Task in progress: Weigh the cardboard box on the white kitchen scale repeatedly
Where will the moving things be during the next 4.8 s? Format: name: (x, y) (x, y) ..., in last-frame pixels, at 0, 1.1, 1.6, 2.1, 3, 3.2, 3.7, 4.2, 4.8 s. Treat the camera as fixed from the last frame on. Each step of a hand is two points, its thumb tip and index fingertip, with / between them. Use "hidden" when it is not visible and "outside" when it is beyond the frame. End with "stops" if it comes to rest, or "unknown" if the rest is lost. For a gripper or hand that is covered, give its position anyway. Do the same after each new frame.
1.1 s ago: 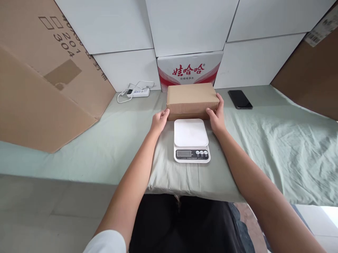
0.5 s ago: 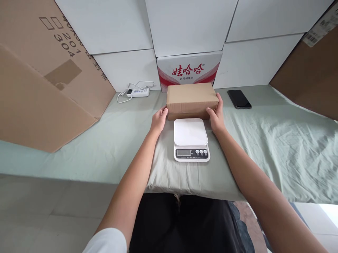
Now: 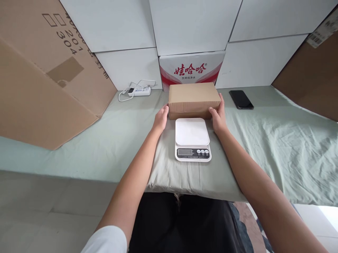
small brown cardboard box: (194, 100) (194, 100) (197, 93) (200, 117) (199, 117) (199, 116) (198, 116) (194, 92) (193, 99)
right hand: (208, 108)/(216, 93) (206, 108)/(216, 93) (213, 106)/(227, 85) (220, 137)/(238, 111) (219, 136)/(237, 110) (221, 136)/(238, 110) (229, 133)/(235, 109) (216, 104)/(224, 82) (210, 106)/(217, 90)

